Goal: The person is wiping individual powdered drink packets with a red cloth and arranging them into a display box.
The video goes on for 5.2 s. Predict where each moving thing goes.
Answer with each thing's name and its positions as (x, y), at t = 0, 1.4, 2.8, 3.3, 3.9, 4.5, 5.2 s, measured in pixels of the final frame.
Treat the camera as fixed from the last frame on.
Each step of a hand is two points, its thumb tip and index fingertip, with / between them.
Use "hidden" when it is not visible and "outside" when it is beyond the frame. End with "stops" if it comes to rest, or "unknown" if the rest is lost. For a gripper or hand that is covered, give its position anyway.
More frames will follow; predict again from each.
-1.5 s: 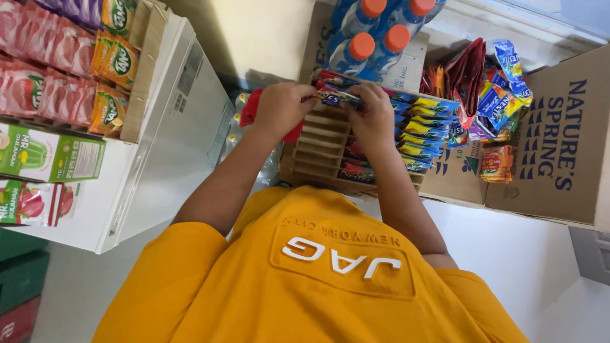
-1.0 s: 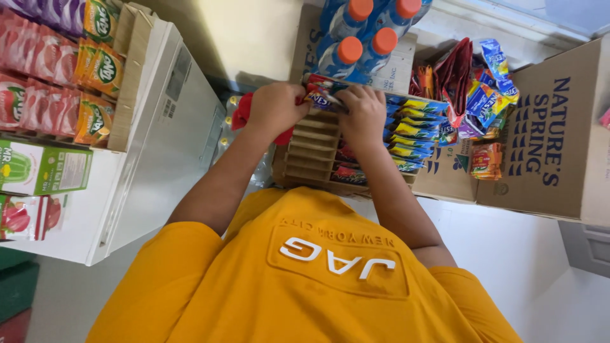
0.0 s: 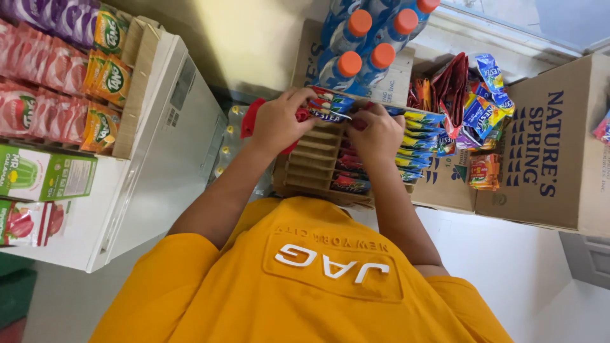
red cloth: (257, 120) (255, 115) (281, 133) (424, 187) (547, 289) (609, 205) outside
left hand: (315, 123)/(313, 100) (311, 111)/(314, 108) (307, 109)/(302, 98) (443, 158)/(445, 165) (541, 284)/(554, 267) outside outside
right hand: (347, 126)/(354, 121) (341, 123)/(344, 117) (351, 115)/(352, 109) (409, 197)/(436, 171) (593, 296)/(561, 286) outside outside

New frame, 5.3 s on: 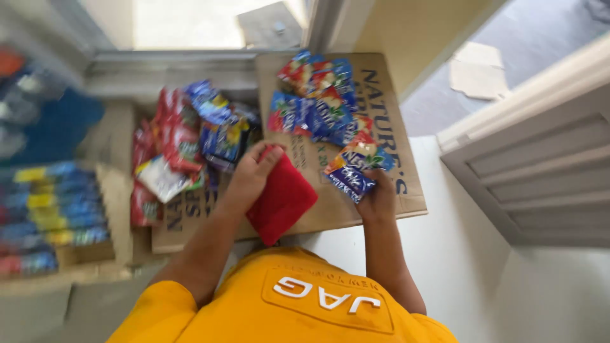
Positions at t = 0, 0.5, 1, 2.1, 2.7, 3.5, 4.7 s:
red cloth: (281, 198) (284, 330) outside outside outside outside outside
Nestea apple packet: (355, 173) (295, 296) outside outside outside outside outside
left hand: (283, 152)/(284, 149) outside/(303, 319) outside outside outside outside outside
right hand: (366, 173)/(368, 161) (284, 244)/(264, 255) outside outside outside outside outside

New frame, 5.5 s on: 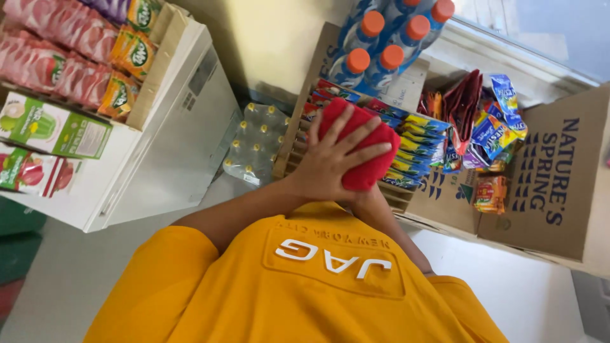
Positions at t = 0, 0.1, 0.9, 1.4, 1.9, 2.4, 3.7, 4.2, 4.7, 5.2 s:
red cloth: (360, 145) (344, 119) (369, 132) (290, 165) (300, 150) (299, 147) (295, 139) (297, 138) (368, 178) (476, 312)
Nestea apple packet: hidden hidden hidden (349, 123) (329, 107) (331, 114) (326, 119) stops
left hand: (377, 194)/(389, 143) (367, 160)/(375, 118) (370, 175)/(387, 145) (298, 165)/(297, 157) (305, 145)/(311, 118) (308, 144)/(312, 117) (301, 129)/(299, 123) (302, 127)/(300, 119) (389, 144)/(389, 157) (522, 333)/(516, 304)
right hand: (358, 127)/(335, 122) (352, 129)/(331, 122) (387, 120)/(383, 118) (373, 106)/(372, 105) (330, 109)/(333, 94) (338, 126)/(344, 117) (339, 129)/(334, 123) (325, 123)/(329, 117) (382, 197)/(406, 179) outside/(531, 331)

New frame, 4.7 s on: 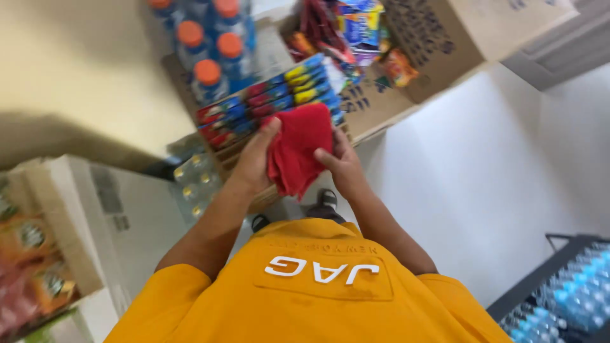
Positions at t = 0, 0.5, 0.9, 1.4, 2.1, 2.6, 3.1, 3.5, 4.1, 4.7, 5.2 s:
red cloth: (300, 148) (458, 160) (498, 136) (536, 63) (519, 9) (517, 15) (517, 15) (517, 15) (506, 47) (525, 182) outside
Nestea apple packet: hidden hidden outside outside outside outside outside outside (580, 6) (527, 218) outside
left hand: (282, 115)/(294, 123) (491, 148)/(473, 131) (492, 81)/(484, 74) outside outside outside outside outside (567, 27)/(567, 14) outside outside
right hand: (319, 154)/(324, 124) (508, 143)/(498, 138) (579, 99)/(546, 116) (606, 6)/(583, 23) outside outside outside outside outside (565, 184)/(543, 199) outside

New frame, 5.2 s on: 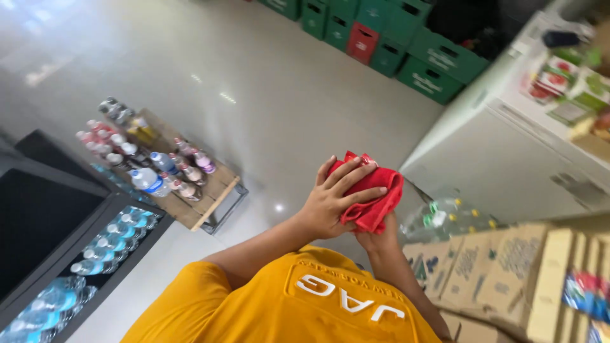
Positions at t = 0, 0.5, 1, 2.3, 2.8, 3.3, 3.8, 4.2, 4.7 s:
red cloth: (370, 194) (356, 108) (324, 4) outside outside outside outside outside outside
Nestea apple packet: (366, 160) (361, 75) outside outside outside outside outside outside outside
Nestea apple packet: hidden (378, 78) outside outside outside outside outside outside outside
left hand: (365, 229)/(385, 191) (350, 105)/(360, 93) outside outside outside outside outside outside outside
right hand: (406, 182)/(373, 175) (381, 67)/(349, 76) outside outside outside outside outside outside outside

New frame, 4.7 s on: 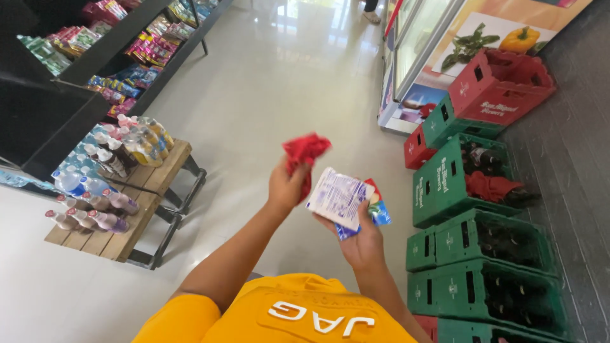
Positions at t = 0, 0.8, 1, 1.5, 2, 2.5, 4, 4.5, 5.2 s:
red cloth: (304, 158) (367, 198) (359, 186) (327, 194) (336, 206) (203, 196) outside outside hidden
Nestea apple packet: (337, 198) (358, 220) (363, 225) (355, 202) (353, 188) (283, 192) outside hidden hidden
Nestea apple packet: (372, 206) (392, 225) (388, 223) (387, 209) (378, 203) (308, 169) outside outside hidden
left hand: (315, 162)/(310, 155) (376, 232)/(384, 190) (364, 208)/(359, 166) (343, 208)/(339, 187) (338, 212)/(353, 196) (230, 197)/(209, 192) outside unknown
right hand: (371, 199)/(357, 181) (374, 216)/(376, 199) (377, 220)/(379, 201) (373, 205)/(382, 186) (379, 197)/(358, 188) (301, 158)/(282, 160) outside outside unknown

